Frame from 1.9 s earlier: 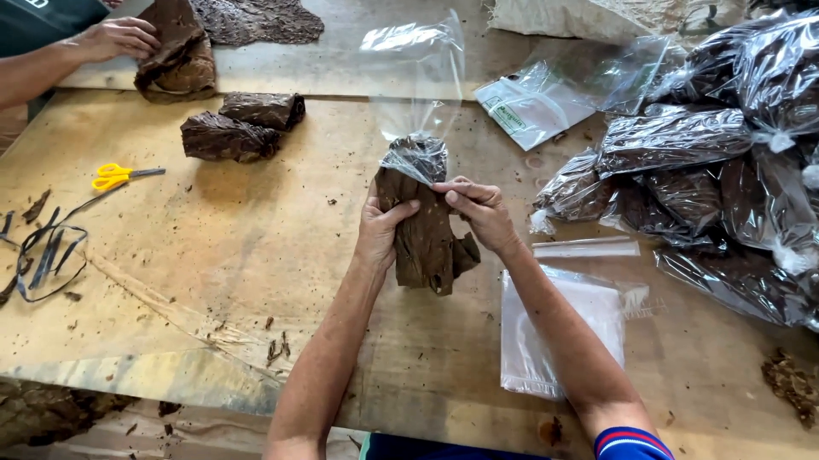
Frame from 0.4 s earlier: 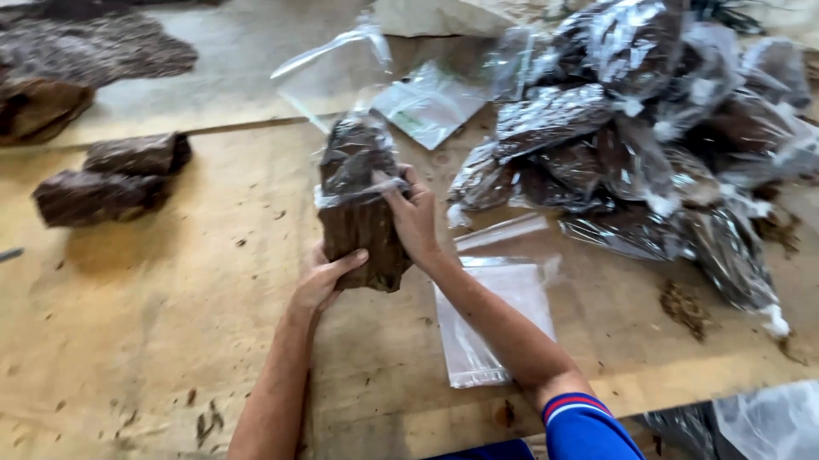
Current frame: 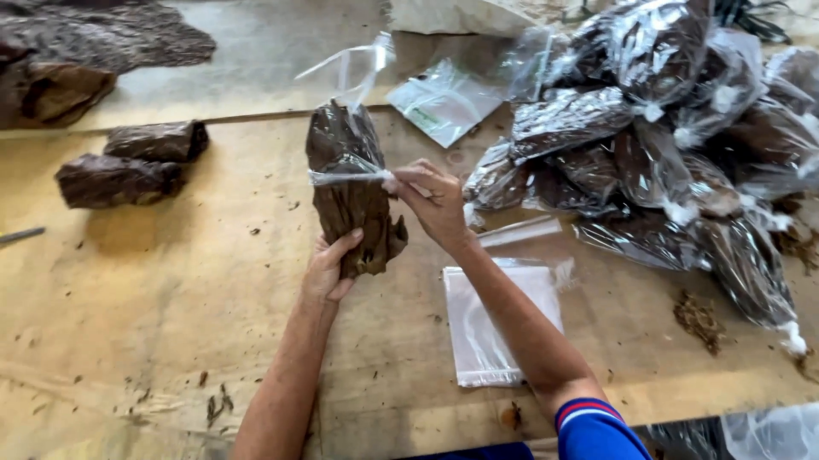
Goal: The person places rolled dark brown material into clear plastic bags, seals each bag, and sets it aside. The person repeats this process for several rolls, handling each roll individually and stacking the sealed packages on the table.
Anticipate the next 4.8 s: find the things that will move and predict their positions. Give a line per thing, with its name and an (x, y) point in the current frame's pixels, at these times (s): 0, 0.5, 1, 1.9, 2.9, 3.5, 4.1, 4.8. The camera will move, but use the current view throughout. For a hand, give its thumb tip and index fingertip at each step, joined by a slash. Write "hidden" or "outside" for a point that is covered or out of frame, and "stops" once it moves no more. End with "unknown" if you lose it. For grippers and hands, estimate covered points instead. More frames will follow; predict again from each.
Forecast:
rolled dark brown leaves: (351, 192) (364, 203) (396, 230) (340, 200) (333, 204) (341, 197) (353, 180) (355, 153)
clear plastic bag: (349, 118) (368, 152) (400, 173) (340, 173) (324, 180) (331, 173) (350, 166) (355, 149)
left hand: (365, 229)/(362, 211) (372, 233)/(361, 215) (408, 259)/(402, 234) (328, 207)/(328, 203) (381, 243)/(362, 205) (362, 235)/(356, 202) (368, 189)/(357, 178) (384, 140)/(361, 116)
right hand: (382, 183)/(386, 177) (401, 204)/(400, 193) (368, 214)/(365, 211) (376, 229)/(382, 227) (380, 203)/(379, 193) (363, 217)/(361, 210) (377, 207)/(379, 205) (381, 211)/(383, 210)

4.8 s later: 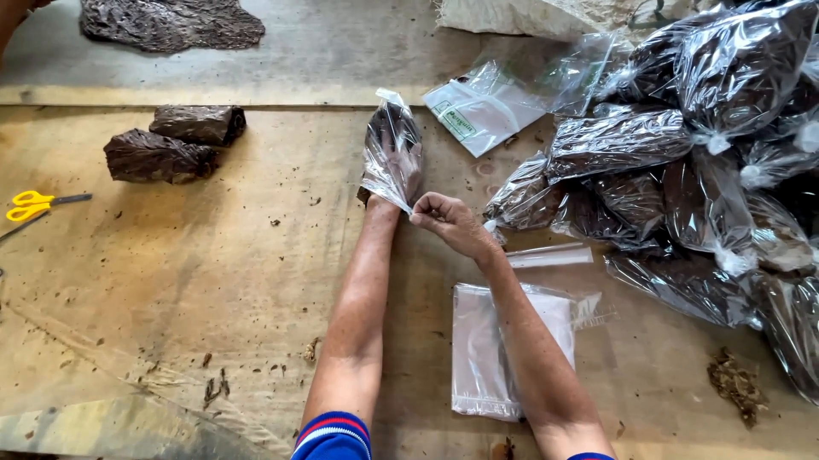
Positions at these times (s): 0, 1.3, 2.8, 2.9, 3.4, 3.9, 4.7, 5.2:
rolled dark brown leaves: (392, 151) (325, 238) (356, 192) (351, 202) (336, 210) (360, 238) (342, 284) (347, 313)
clear plastic bag: (392, 148) (327, 233) (356, 192) (351, 204) (336, 210) (359, 224) (347, 267) (344, 292)
left hand: (423, 140)/(402, 114) (299, 249)/(309, 229) (333, 189)/(338, 179) (330, 218)/(340, 208) (324, 254)/(340, 256) (364, 295)/(291, 193) (354, 219)/(343, 200) (312, 213)/(305, 200)
right hand: (410, 217)/(412, 216) (427, 167)/(431, 172) (378, 236)/(388, 203) (384, 234)/(396, 205) (356, 251)/(333, 234) (345, 142)/(359, 170) (381, 245)/(387, 209) (382, 228)/(371, 220)

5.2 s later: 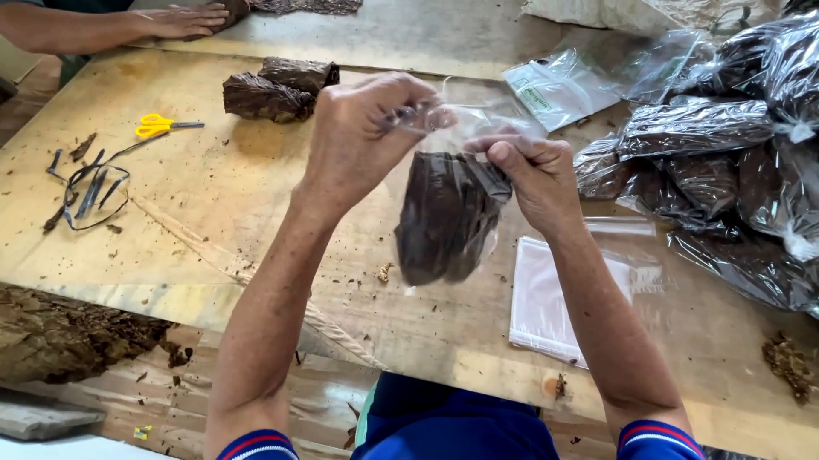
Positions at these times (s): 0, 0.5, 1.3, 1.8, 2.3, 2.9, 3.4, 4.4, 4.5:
rolled dark brown leaves: (448, 217) (462, 217) (453, 220) (451, 184) (457, 230) (451, 271) (475, 227) (416, 237) (421, 276)
clear plastic bag: (448, 198) (462, 199) (452, 208) (453, 170) (460, 220) (455, 258) (476, 213) (423, 236) (425, 273)
left hand: (447, 112)/(439, 104) (471, 149)/(455, 147) (428, 150)/(423, 157) (473, 153)/(460, 78) (537, 136)/(541, 131) (530, 145)/(538, 132) (464, 104)/(462, 127) (506, 190)/(508, 194) (514, 217)/(519, 224)
right hand: (490, 147)/(476, 144) (505, 123)/(524, 96) (453, 190)/(462, 160) (482, 114)/(487, 108) (475, 187)/(480, 153) (455, 199)/(456, 189) (462, 186)/(475, 169) (551, 220)/(526, 225) (540, 256)/(520, 265)

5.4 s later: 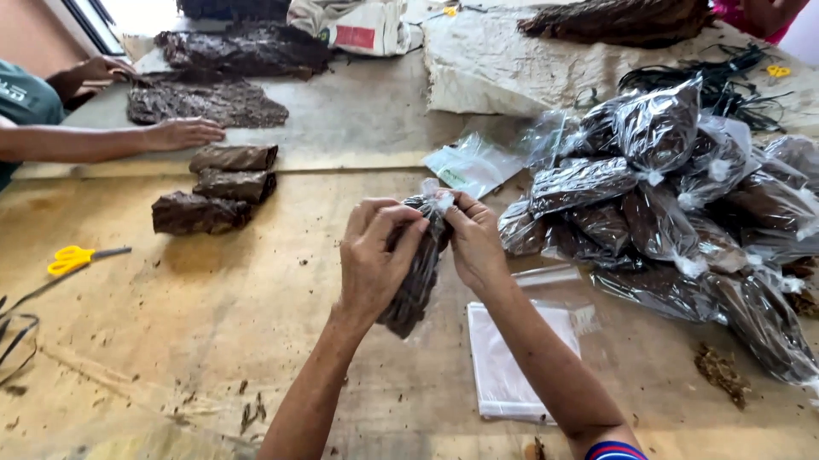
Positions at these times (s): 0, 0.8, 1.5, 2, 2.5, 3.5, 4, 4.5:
rolled dark brown leaves: (415, 271) (413, 215) (409, 243) (409, 259) (410, 244) (586, 137) hidden hidden
clear plastic bag: (416, 263) (425, 202) (411, 237) (411, 252) (410, 239) (586, 137) hidden hidden
left hand: (423, 219)/(417, 211) (424, 204)/(421, 200) (418, 201)/(414, 194) (420, 209)/(414, 204) (386, 191)/(380, 191) (360, 196)/(362, 206) (392, 213)/(384, 191) (338, 231)/(333, 217)
right hand: (436, 204)/(433, 191) (429, 201)/(431, 189) (431, 205)/(426, 203) (423, 211)/(415, 209) (423, 260)/(420, 193) (584, 140)/(609, 119) (715, 227)/(750, 200) (626, 236)/(625, 226)

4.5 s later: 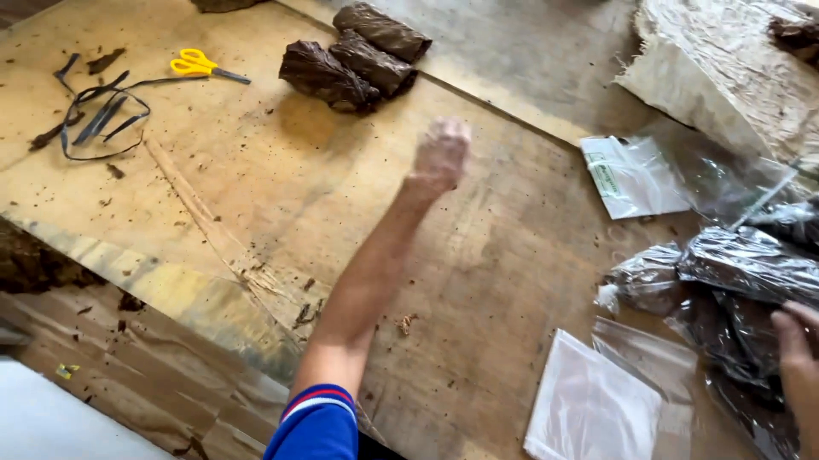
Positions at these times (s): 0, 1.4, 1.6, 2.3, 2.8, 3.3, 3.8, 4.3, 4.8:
rolled dark brown leaves: (328, 77) (380, 148) stops
clear plastic bag: (650, 371) (710, 342) (723, 284) (575, 254) (613, 223) (546, 266) (548, 253) (540, 251) (503, 182)
left hand: (461, 155)/(464, 138) (385, 186)/(381, 170) (505, 244)/(497, 199) (514, 221)/(542, 249) (518, 149)/(513, 138) (563, 206)/(560, 172) (564, 200)/(558, 196) (550, 200)/(537, 188) (486, 100)/(476, 107)
right hand: (771, 325)/(776, 314) (773, 330)/(767, 340) (806, 241)/(785, 253) (750, 184)/(733, 194) outside/(807, 221) (610, 221)/(670, 164) (574, 227)/(583, 220) (545, 252)/(559, 240) (577, 227)/(579, 222)

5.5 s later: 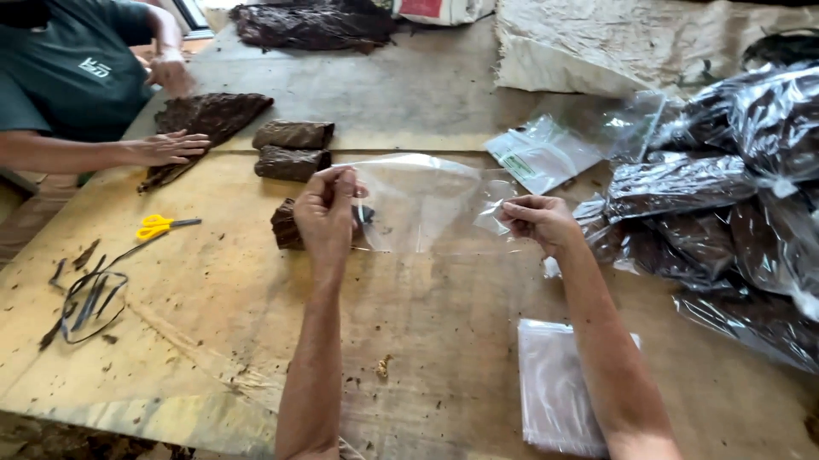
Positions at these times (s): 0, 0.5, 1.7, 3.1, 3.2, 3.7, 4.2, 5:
clear plastic bag: (422, 204) (459, 232) (424, 224) (400, 253) (401, 252) (412, 233) (432, 215) (434, 218)
left hand: (351, 175)/(352, 171) (424, 218)/(414, 189) (467, 227)/(462, 223) (447, 212)/(446, 216) (448, 212)/(448, 217) (474, 229)/(463, 222) (432, 217)/(425, 219) (463, 223)/(458, 225)
right hand: (505, 207)/(505, 205) (513, 186)/(509, 202) (465, 216)/(473, 224) (457, 245)/(463, 236) (453, 244)/(462, 236) (464, 218)/(469, 222) (501, 193)/(496, 193) (477, 205)/(490, 215)

